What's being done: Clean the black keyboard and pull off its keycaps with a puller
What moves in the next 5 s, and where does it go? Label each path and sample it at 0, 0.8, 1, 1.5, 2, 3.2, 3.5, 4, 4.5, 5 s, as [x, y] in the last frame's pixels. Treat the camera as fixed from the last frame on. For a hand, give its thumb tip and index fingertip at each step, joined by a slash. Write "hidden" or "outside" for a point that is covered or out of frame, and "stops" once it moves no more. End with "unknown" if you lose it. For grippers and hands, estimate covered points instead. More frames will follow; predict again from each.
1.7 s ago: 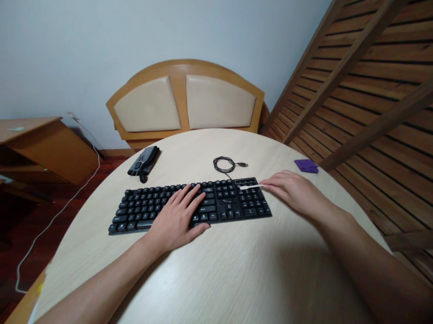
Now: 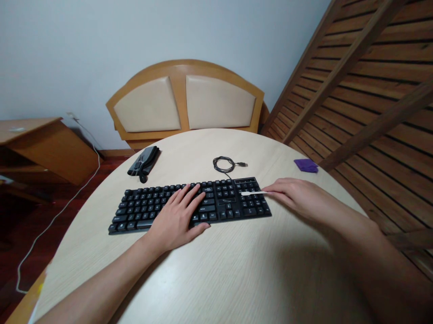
white toothbrush: [266, 192] [260, 185] [258, 190] [261, 206] [265, 219] [270, 227] [274, 229] [264, 199] [275, 225] [282, 228]
right hand: [269, 191]/[262, 195] [265, 187]/[257, 187] [262, 192]/[253, 191] [270, 211]/[261, 211] [271, 222]/[265, 224] [270, 222]/[269, 222] [273, 222]/[271, 220] [264, 196]/[262, 196] [277, 222]/[274, 217] [293, 229]/[280, 223]

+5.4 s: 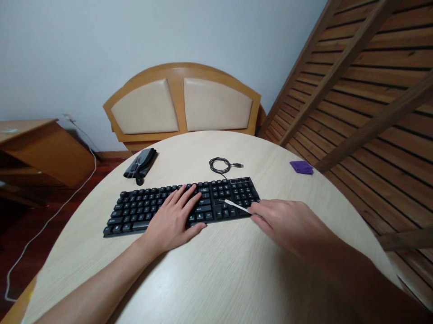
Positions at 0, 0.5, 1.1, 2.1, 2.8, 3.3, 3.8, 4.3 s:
white toothbrush: [254, 214] [264, 206] [278, 197] [273, 194] [269, 207] [288, 203] [284, 173] [313, 174]
right hand: [259, 215]/[258, 219] [272, 205]/[270, 214] [280, 195]/[281, 202] [274, 191]/[274, 199] [272, 206]/[269, 215] [289, 202]/[286, 206] [283, 175]/[279, 172] [308, 172]/[305, 167]

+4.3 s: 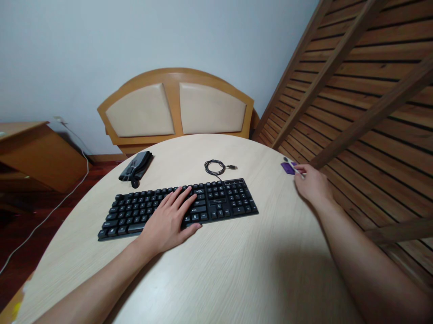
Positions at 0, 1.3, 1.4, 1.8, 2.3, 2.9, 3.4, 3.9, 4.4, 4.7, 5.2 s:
black wired keyboard: [183, 207] [183, 207] [184, 207] [200, 205] [216, 202] [226, 202] [229, 204] [232, 211] [241, 248] [237, 250] [252, 233]
keycap puller with black grip: [133, 169] [133, 169] [133, 169] [133, 169] [133, 169] [133, 170] [132, 170] [154, 174] [173, 182] [182, 189] [182, 190]
black keycap: [118, 197] [118, 197] [118, 197] [131, 199] [147, 198] [159, 195] [159, 197] [157, 201] [151, 228] [152, 227] [171, 213]
right hand: [296, 173]/[294, 168] [231, 215]/[227, 209] [233, 215]/[230, 209] [243, 207]/[246, 204] [253, 193]/[262, 198] [256, 185]/[253, 177] [261, 189]/[253, 182] [265, 196]/[256, 188] [274, 219]/[269, 214] [235, 213]/[236, 196] [239, 201]/[241, 191]

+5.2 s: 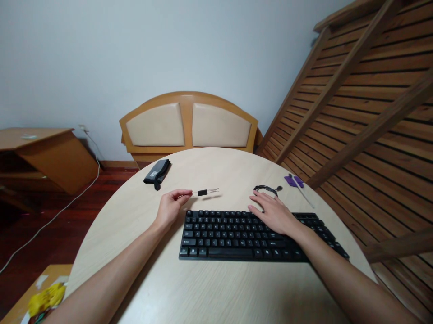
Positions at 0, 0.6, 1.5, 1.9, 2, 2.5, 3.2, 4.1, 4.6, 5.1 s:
keycap puller with black grip: [202, 193] [205, 194] [200, 193] [197, 194] [197, 193] [191, 187] [193, 189] [186, 189] stops
left hand: [193, 195]/[192, 192] [196, 196]/[194, 193] [193, 200]/[195, 199] [196, 205]/[199, 201] [196, 204]/[200, 201] [198, 196]/[189, 197] [198, 202]/[192, 194] [193, 197]/[192, 198] [192, 197]/[191, 200] [190, 197]/[190, 201]
right hand: [249, 207]/[250, 199] [243, 203]/[243, 190] [203, 199]/[197, 198] [201, 197]/[197, 187] [201, 198]/[195, 188] [200, 201]/[194, 203] [199, 204]/[196, 207] [202, 207]/[197, 209] [199, 211]/[195, 212] [199, 211]/[195, 212]

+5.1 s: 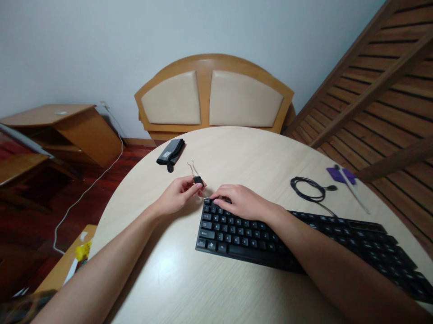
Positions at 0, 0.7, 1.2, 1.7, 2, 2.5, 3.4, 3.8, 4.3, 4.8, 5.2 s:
left hand: [205, 185]/[204, 189] [203, 187]/[204, 192] [204, 188]/[204, 193] [203, 187]/[204, 193] [203, 188]/[205, 193] [204, 189]/[206, 196] [202, 188]/[201, 192] [201, 183]/[199, 189] [204, 185]/[200, 185] [203, 186]/[201, 184] [206, 189]/[204, 201]

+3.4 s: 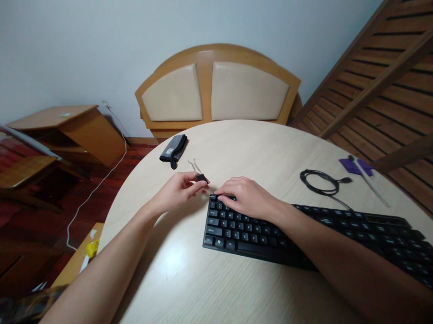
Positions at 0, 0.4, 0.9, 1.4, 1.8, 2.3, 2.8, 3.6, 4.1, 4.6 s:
black keycap: [213, 196] [213, 196] [213, 196] [213, 196] [213, 196] [213, 196] [213, 196] [220, 177] [216, 145] [210, 142]
left hand: [207, 184]/[206, 188] [206, 179]/[204, 185] [208, 181]/[205, 182] [208, 182]/[205, 180] [211, 185]/[209, 197] [211, 184]/[212, 196] [209, 182]/[210, 191] [211, 174]/[210, 181] [212, 175]/[212, 182] [212, 176]/[214, 184]
right hand: [218, 198]/[214, 197] [219, 198]/[213, 197] [216, 199]/[211, 196] [213, 199]/[210, 196] [214, 200]/[211, 197] [214, 200]/[211, 198] [214, 200]/[212, 196] [221, 179]/[220, 179] [216, 147]/[217, 147] [211, 142]/[212, 141]

